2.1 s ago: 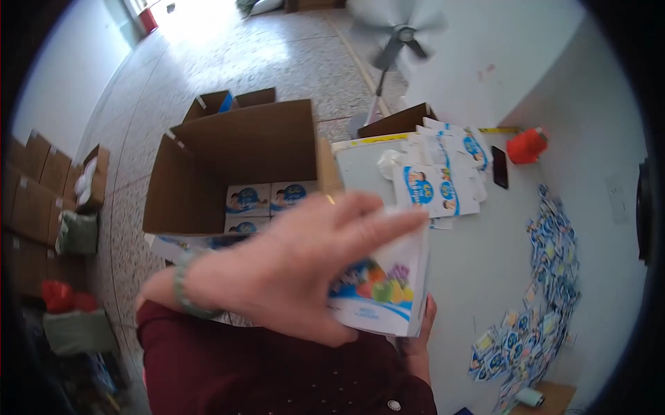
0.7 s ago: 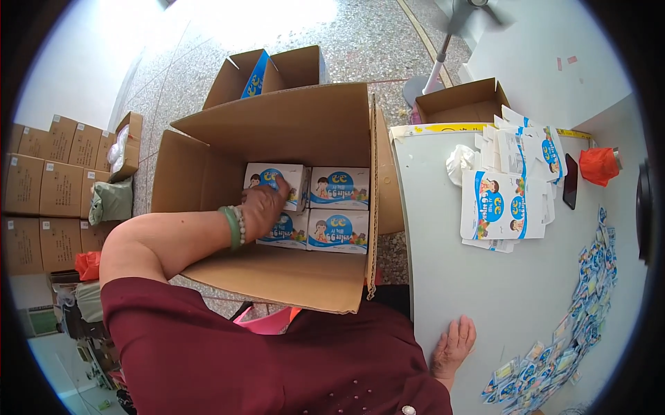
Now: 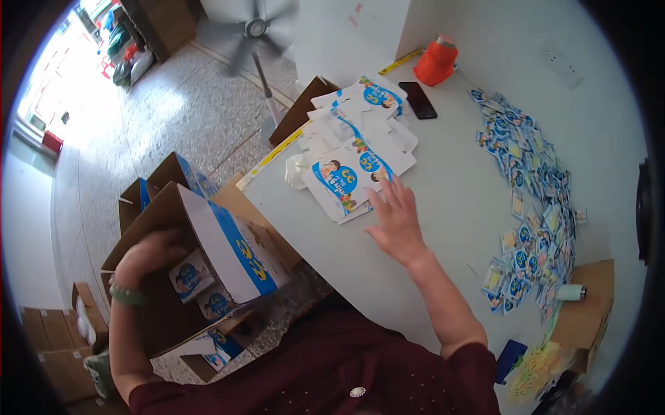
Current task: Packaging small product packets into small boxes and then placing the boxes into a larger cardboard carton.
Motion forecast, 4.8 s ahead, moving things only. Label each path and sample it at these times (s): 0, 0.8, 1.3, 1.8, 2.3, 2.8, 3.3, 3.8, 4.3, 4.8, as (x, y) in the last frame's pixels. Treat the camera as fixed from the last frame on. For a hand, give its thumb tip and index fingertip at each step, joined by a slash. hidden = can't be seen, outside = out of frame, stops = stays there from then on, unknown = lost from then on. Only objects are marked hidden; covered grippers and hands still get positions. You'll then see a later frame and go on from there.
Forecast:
foldable small printed box: (355, 174) (354, 172) (376, 200) (418, 205) (448, 235) (457, 244) (484, 259) (468, 261) (452, 281) (461, 288)
left hand: (181, 261)/(181, 242) (321, 241)/(310, 226) (317, 222)/(323, 218) (387, 227)/(394, 217) (402, 241)/(410, 234) (399, 230)/(398, 228) (464, 282)/(477, 267) (447, 225)/(456, 204) (389, 288)/(404, 287) (409, 292)/(414, 287)
right hand: (372, 231)/(376, 200) (392, 175)/(405, 169) (417, 210)/(418, 202) (435, 287)/(429, 276) (456, 279)/(472, 270) (464, 285)/(469, 279) (461, 285)/(465, 280) (473, 291)/(478, 287) (453, 317)/(457, 316) (461, 321)/(464, 325)

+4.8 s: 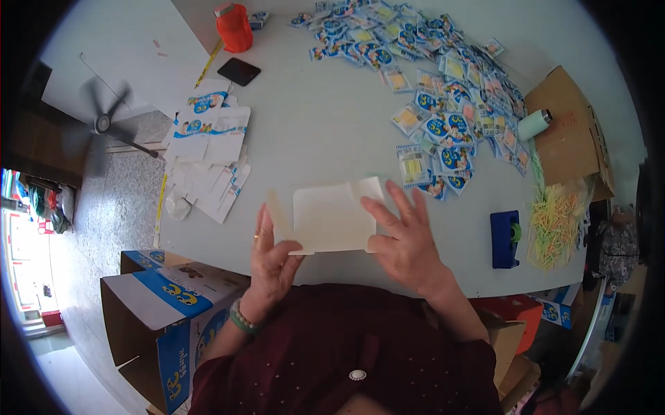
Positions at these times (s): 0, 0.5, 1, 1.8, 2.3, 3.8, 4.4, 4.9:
foldable small printed box: (330, 216) (320, 217) (314, 214) (307, 219) (300, 212) (317, 223) (257, 186) (257, 186)
stack of blue candy packets: (412, 164) (412, 164) (412, 164) (412, 164) (412, 164) (412, 164) (409, 169) (425, 208)
left hand: (298, 248)/(300, 240) (300, 236)/(287, 220) (288, 225)/(282, 198) (259, 222)/(264, 198) (275, 198)/(281, 183) (298, 275)/(265, 209) (245, 251)/(243, 217) (321, 246)/(329, 237)
right hand: (378, 244)/(382, 247) (352, 246)/(356, 237) (350, 253)/(347, 237) (337, 212)/(341, 191) (328, 221)/(319, 215) (367, 239)/(355, 201) (407, 183)/(421, 162) (431, 220)/(438, 213)

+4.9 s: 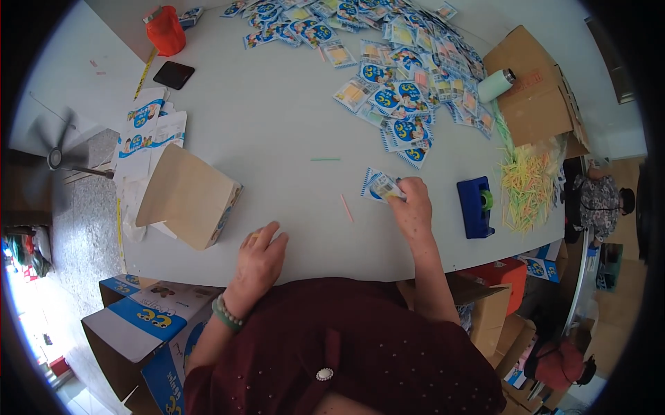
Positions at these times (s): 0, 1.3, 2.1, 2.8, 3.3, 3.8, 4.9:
stack of blue candy packets: (383, 187) (385, 184) (385, 184) (308, 206) (279, 223) (249, 200) (294, 225)
left hand: (277, 245)/(284, 234) (298, 217)/(300, 207) (306, 214)/(309, 205) (306, 196)/(309, 188) (276, 211)/(277, 203) (242, 187)/(248, 179) (290, 220)/(296, 207)
right hand: (392, 198)/(398, 190) (345, 212)/(345, 208) (427, 183)/(436, 169) (385, 122)/(400, 106) (345, 198)/(350, 168) (346, 198)/(352, 167) (341, 195)/(326, 189)

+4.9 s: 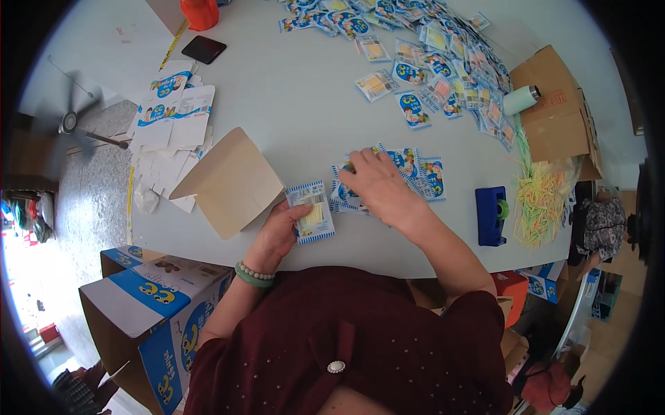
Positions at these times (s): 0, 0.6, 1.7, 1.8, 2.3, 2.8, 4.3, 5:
right hand: (364, 186)/(350, 178) (350, 196)/(350, 181) (363, 213)/(362, 195) (363, 207)/(359, 195) (370, 182)/(367, 166) (326, 218)/(335, 201) (333, 196)/(332, 185) (357, 201)/(355, 188)

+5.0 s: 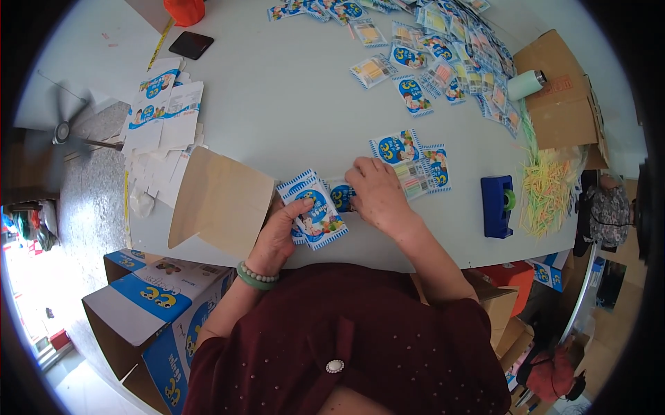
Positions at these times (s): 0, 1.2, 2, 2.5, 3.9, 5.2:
stack of blue candy packets: (313, 211) (328, 218) (328, 217) (327, 216) (291, 249) (250, 212)
left hand: (310, 201)/(313, 189) (328, 214)/(332, 197) (326, 216)/(332, 198) (324, 215)/(330, 199) (297, 248)/(309, 212) (261, 212)/(238, 186)
right hand: (358, 194)/(355, 180) (408, 146)/(405, 129) (424, 193)/(413, 174) (439, 177)/(450, 165) (326, 206)/(325, 184) (279, 233)/(282, 182)

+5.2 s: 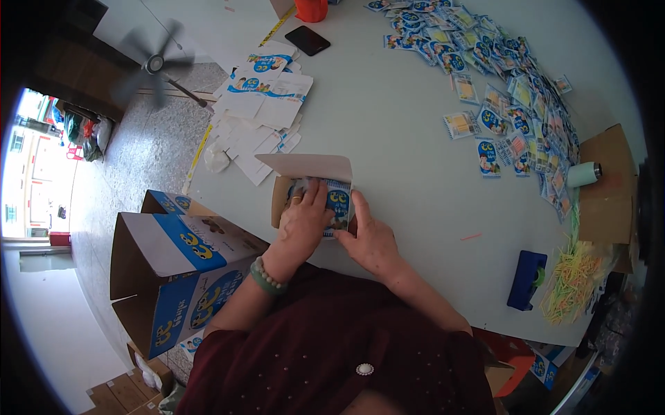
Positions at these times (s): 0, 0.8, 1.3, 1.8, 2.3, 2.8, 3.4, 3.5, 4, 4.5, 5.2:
foldable small printed box: (311, 195) (314, 194) (304, 174) stops
stack of blue candy packets: (324, 205) (320, 199) (314, 184) stops
pink candy packet: hidden (516, 148) (494, 156) (468, 166) (457, 180) (457, 180) (457, 180) (457, 180) (431, 208) (409, 207) (398, 239)
orange candy packet: hidden hidden hidden hidden hidden hidden (478, 243) (478, 243) (469, 252) (473, 259) (395, 236)
left hand: (330, 210)/(320, 180) (337, 239)/(350, 212) (325, 223)/(327, 201) (403, 193)/(406, 179) (402, 177)/(401, 173) (403, 168)/(397, 153) (406, 171)/(401, 157) (406, 171)/(402, 157) (413, 217)/(405, 186) (404, 213)/(395, 204) (398, 233)/(404, 224)
right hand: (339, 234)/(358, 193) (469, 240)/(471, 234) (496, 142)/(510, 138) (451, 173)/(460, 156) (550, 128)/(558, 135) (484, 141)/(497, 136) (519, 171)/(529, 172) (499, 169)/(507, 166) (483, 238)/(499, 231) (469, 260)/(475, 254) (450, 233)/(458, 219)

